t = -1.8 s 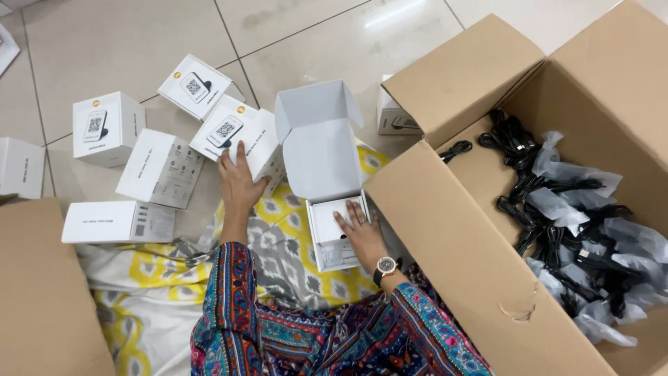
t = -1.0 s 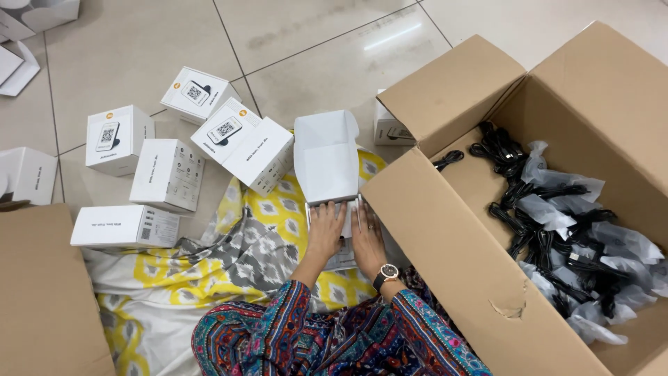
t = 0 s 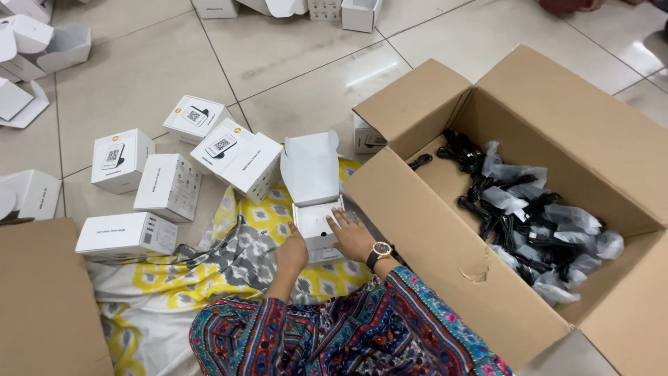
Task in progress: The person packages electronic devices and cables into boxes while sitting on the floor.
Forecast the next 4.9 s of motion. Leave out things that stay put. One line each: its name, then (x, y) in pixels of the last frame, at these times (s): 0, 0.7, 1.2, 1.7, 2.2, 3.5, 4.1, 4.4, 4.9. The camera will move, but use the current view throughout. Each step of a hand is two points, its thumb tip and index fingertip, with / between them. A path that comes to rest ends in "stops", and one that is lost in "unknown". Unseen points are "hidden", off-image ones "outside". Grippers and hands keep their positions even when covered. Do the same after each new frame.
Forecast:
white product box with QR picture: (318, 221) (330, 230) (330, 230) (330, 230) (330, 230) (337, 222) (333, 221) (335, 232) (338, 225)
coiled black cable: hidden (484, 210) (495, 214) (507, 219) (525, 207) (367, 218) (369, 220) (357, 225) (323, 219)
power adapter in translucent bag: (505, 202) (505, 202) (518, 215) (490, 208) (476, 197) hidden hidden (348, 262) (300, 262)
left hand: (297, 244)/(285, 222) (451, 209)/(448, 205) (508, 211)/(518, 201) (484, 219)/(476, 205) (484, 197)/(482, 191) (337, 232)/(336, 209) (340, 241)/(340, 242) (336, 256)/(336, 259) (290, 244)/(301, 245)
right hand: (334, 245)/(329, 216) (498, 226)/(509, 217) (505, 225)/(513, 220) (506, 230)/(510, 221) (519, 223)/(523, 214) (362, 217)/(365, 229) (364, 221)/(368, 225) (352, 230)/(357, 233) (332, 231)/(330, 222)

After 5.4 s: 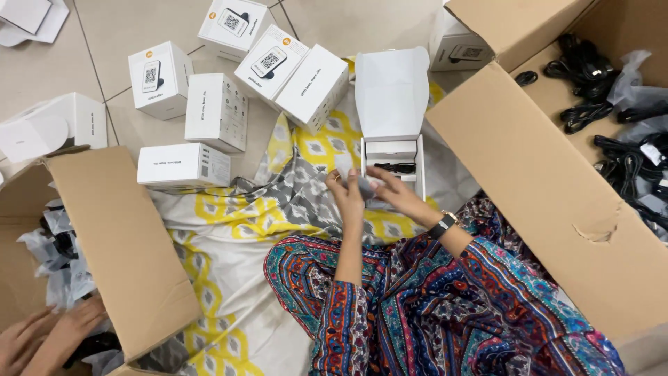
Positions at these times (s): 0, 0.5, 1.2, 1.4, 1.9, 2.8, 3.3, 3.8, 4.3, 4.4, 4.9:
white product box with QR picture: (392, 165) (392, 165) (392, 165) (392, 165) (398, 166) (396, 168) (395, 178) (396, 176) (393, 178) (392, 174) (388, 174)
power adapter in translucent bag: (357, 182) (394, 175) (398, 181) (399, 181) (400, 170) (395, 167) (391, 176) hidden hidden hidden hidden
left hand: (351, 173)/(345, 170) (400, 199)/(391, 151) (396, 204)/(400, 169) (393, 202)/(400, 167) (392, 185)/(398, 162) (394, 185)/(388, 165) (389, 202)/(381, 200) (380, 166)/(362, 153) (368, 188)/(359, 159) (364, 191)/(358, 161) (363, 128)/(334, 127)
right hand: (373, 184)/(367, 169) (392, 181)/(384, 170) (398, 196)/(393, 165) (401, 197)/(400, 154) (413, 180)/(410, 152) (411, 176)/(406, 151) (406, 193)/(428, 159) (404, 201)/(425, 158) (417, 182)/(421, 148) (409, 186)/(421, 148) (408, 186)/(416, 149)

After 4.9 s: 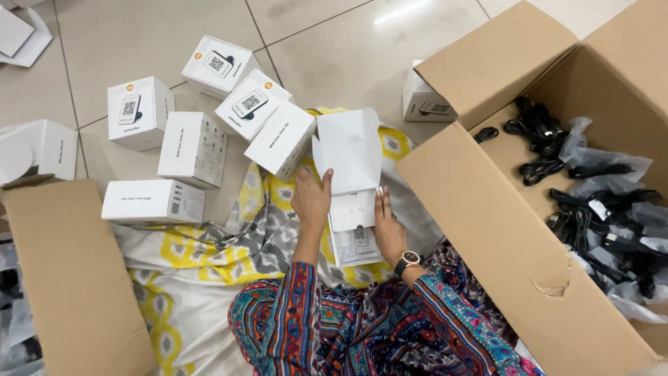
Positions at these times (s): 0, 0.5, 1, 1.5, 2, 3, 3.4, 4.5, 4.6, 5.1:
white product box with QR picture: (353, 214) (357, 216) (359, 225) (358, 229) (362, 228) (360, 216) (360, 215) (354, 193) (354, 189) (353, 179)
left hand: (331, 169)/(303, 166) (330, 215)/(326, 207) (332, 230)/(330, 219) (343, 235)/(329, 215) (293, 226)/(282, 213) (344, 240)/(328, 231) (342, 240)/(331, 232) (331, 210)/(329, 219) (329, 196)/(321, 205) (331, 184)/(310, 177)
right hand: (374, 226)/(382, 191) (375, 227)/(381, 195) (384, 219)/(381, 217) (376, 235)/(377, 229) (416, 212)/(412, 200) (380, 231)/(380, 229) (381, 238)/(381, 230) (384, 197)/(382, 208) (375, 188)/(379, 193) (369, 186)/(379, 176)

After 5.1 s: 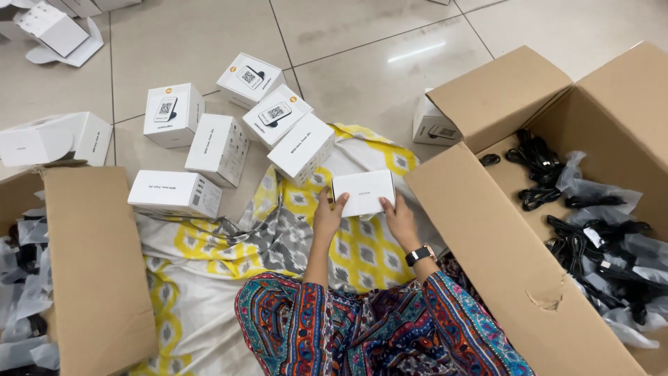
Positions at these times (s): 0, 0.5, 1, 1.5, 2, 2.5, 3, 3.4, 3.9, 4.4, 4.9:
white product box with QR picture: (363, 194) (370, 208) outside outside outside outside hidden hidden hidden hidden hidden
white product box with QR picture: (303, 149) (303, 149) (303, 149) (303, 149) (303, 149) (303, 149) (303, 149) (335, 148) (366, 175) (380, 193) (376, 207)
left hand: (347, 194)/(326, 187) (385, 259)/(353, 229) outside outside outside (491, 280)/(483, 249) (328, 180)/(307, 174) (331, 170)/(288, 148) (353, 203)/(315, 172) (350, 229)/(317, 205) (380, 226)/(391, 190)
right hand: (382, 199)/(392, 191) (430, 232)/(426, 231) outside outside outside outside/(656, 355) (348, 194)/(357, 181) (335, 161)/(348, 155) (386, 181)/(369, 183) (383, 220)/(418, 184) (398, 225)/(406, 193)

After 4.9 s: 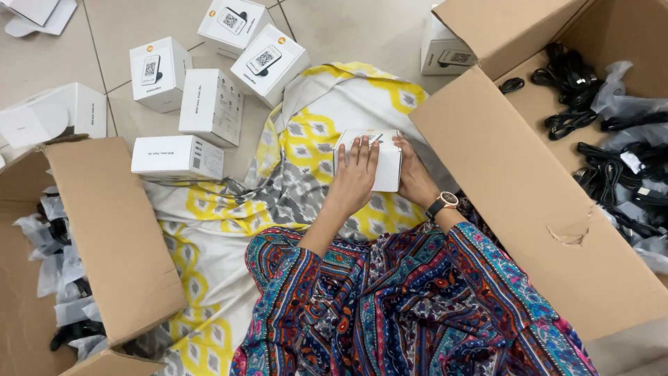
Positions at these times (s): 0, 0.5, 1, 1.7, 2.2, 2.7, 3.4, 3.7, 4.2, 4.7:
white product box with QR picture: (368, 161) (368, 166) (374, 166) (376, 182) (373, 172) (369, 171) (365, 172) (356, 171) (349, 199) (349, 199)
left hand: (366, 181)/(374, 141) (364, 190)/(371, 146) (381, 168)/(371, 169) (384, 174)/(378, 164) (355, 79)/(343, 39) (368, 167)/(358, 138) (373, 191)/(374, 194) (376, 193)/(367, 192) (563, 153)/(537, 152) (516, 160)/(516, 153)
right hand: (389, 178)/(391, 142) (385, 177)/(395, 143) (405, 200)/(426, 177) (376, 214)/(381, 182) (381, 210)/(378, 177) (377, 195)/(372, 177) (379, 239)/(376, 214) (453, 216)/(452, 190) (551, 184)/(558, 171) (606, 171)/(611, 164)

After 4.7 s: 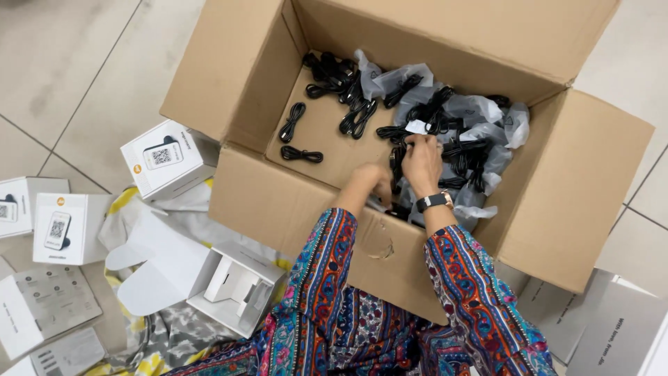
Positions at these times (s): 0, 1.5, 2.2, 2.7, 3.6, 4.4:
white product box with QR picture: (236, 290) (236, 290) (241, 285) (213, 314) stops
coiled black cable: (357, 119) (366, 111) (260, 274) (276, 298) (231, 296) (242, 285)
power adapter in translucent bag: hidden (388, 164) (311, 201) (266, 260) (247, 273) (243, 310)
left hand: (355, 165)/(352, 157) (370, 112)/(359, 122) (282, 293)/(247, 280) (276, 310)/(261, 303) (259, 318)/(239, 300) (249, 334)/(211, 311)
right hand: (411, 146)/(411, 139) (388, 164)/(399, 151) (317, 210)/(317, 193) (271, 266)/(273, 250) (251, 279)/(253, 259) (248, 307)/(244, 288)

